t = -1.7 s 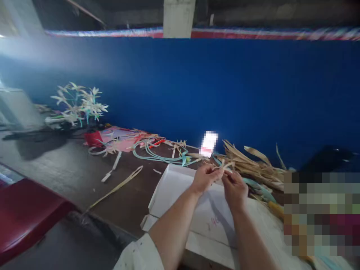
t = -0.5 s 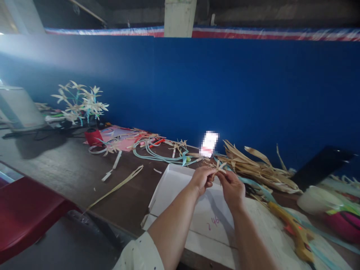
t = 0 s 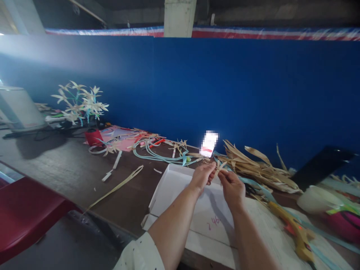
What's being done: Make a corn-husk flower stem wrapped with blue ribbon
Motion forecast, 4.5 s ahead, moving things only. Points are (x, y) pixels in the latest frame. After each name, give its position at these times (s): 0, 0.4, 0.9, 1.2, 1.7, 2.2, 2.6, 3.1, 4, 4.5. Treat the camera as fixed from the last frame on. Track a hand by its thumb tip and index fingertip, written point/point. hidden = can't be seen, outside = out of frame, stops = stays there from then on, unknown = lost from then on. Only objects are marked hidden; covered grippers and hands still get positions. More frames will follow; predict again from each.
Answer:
left hand: (216, 162)/(214, 172) (218, 169)/(217, 175) (215, 163)/(213, 168) (213, 164)/(211, 169) (213, 165)/(212, 168) (208, 159)/(206, 158) (212, 164)/(211, 167) (209, 163)/(208, 163) (221, 171)/(223, 170) (223, 174)/(226, 173)
right hand: (219, 172)/(218, 170) (220, 171)/(220, 169) (218, 174)/(214, 170) (218, 174)/(215, 169) (217, 173)/(215, 172) (215, 174)/(213, 173) (213, 175)/(210, 175) (214, 175)/(211, 173) (222, 172)/(219, 170) (224, 174)/(221, 170)

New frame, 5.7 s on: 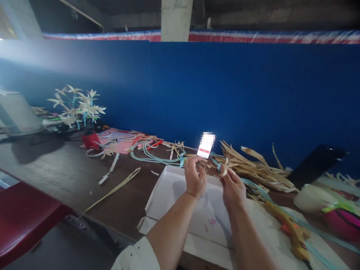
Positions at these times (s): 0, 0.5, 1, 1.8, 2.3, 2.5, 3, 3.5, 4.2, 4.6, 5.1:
small corn-husk flower: (224, 167) (220, 168) (211, 166) (209, 167) (211, 166) (214, 166) (217, 167) (214, 169) (217, 172) stops
left hand: (200, 168)/(203, 160) (220, 173)/(220, 171) (212, 168)/(212, 167) (211, 168)/(210, 168) (213, 170)/(210, 170) (215, 173)/(213, 174) (214, 174)/(214, 171) (215, 171)/(215, 170) (220, 174)/(218, 170) stops
right hand: (222, 169)/(222, 166) (220, 170)/(220, 167) (219, 170)/(217, 165) (209, 173)/(208, 172) (215, 171)/(213, 167) (216, 171)/(215, 168) (217, 171)/(216, 168) (214, 172)/(212, 170) stops

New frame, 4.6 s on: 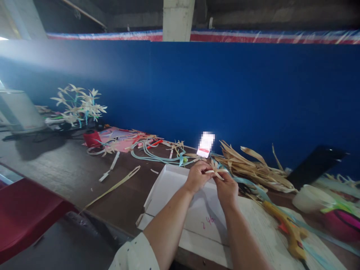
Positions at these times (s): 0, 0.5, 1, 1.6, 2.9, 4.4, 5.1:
left hand: (217, 173)/(215, 171) (217, 172)/(215, 170) (216, 170)/(213, 170) (216, 170)/(213, 171) (208, 175)/(217, 169) (210, 163)/(208, 171) (221, 173)/(218, 178)
right hand: (213, 173)/(213, 172) (213, 173)/(212, 171) (212, 172)/(212, 171) (212, 172)/(212, 171) (218, 170)/(218, 168) (219, 170)/(219, 170) (221, 171)/(221, 171)

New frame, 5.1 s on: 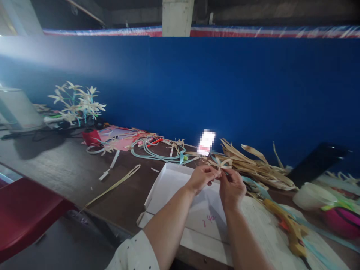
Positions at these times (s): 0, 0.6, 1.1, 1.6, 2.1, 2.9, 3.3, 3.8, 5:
small corn-husk flower: (220, 165) (220, 165) (219, 165) (219, 165) (218, 165) (218, 165) (213, 168) (212, 167) (218, 164)
left hand: (222, 171)/(219, 176) (223, 172)/(219, 177) (210, 159)/(213, 171) (212, 163)/(213, 171) (212, 162)/(213, 169) (211, 162)/(213, 169) (206, 158)/(208, 167) (205, 161)/(204, 167) (215, 170)/(214, 170)
right hand: (222, 169)/(222, 169) (221, 170)/(222, 169) (220, 169)/(221, 168) (219, 169)/(220, 168) (218, 169)/(219, 168) (218, 169)/(219, 168) (213, 171)/(213, 170) (213, 171)/(212, 170) (217, 168)/(217, 166)

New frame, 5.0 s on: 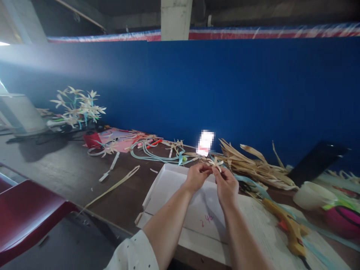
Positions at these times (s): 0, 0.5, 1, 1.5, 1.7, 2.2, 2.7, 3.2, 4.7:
right hand: (215, 168)/(215, 166) (216, 169)/(215, 168) (214, 169)/(216, 164) (215, 169)/(214, 168) (213, 169)/(214, 167) (214, 168)/(214, 167) (211, 171)/(207, 174) (215, 171)/(212, 173) (213, 169)/(212, 168)

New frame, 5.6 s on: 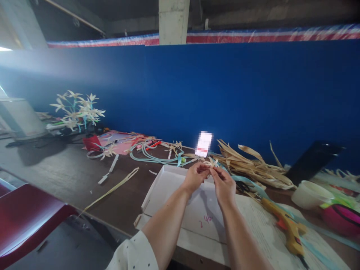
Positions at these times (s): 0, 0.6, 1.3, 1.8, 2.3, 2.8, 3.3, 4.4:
small corn-husk flower: (211, 165) (210, 163) (206, 162) (209, 165) (212, 168) (212, 170) (214, 171) (214, 178)
left hand: (211, 170)/(210, 167) (209, 167)/(210, 165) (207, 165)/(207, 165) (208, 168)/(208, 167) (211, 170)/(212, 169) (212, 172)/(213, 172) (212, 174)/(212, 175) (211, 180)/(214, 180)
right hand: (212, 169)/(212, 167) (211, 170)/(210, 166) (212, 169)/(211, 166) (220, 168)/(212, 165) (217, 168)/(214, 168) (219, 167)/(215, 168) (218, 167)/(217, 169) (215, 169)/(216, 172)

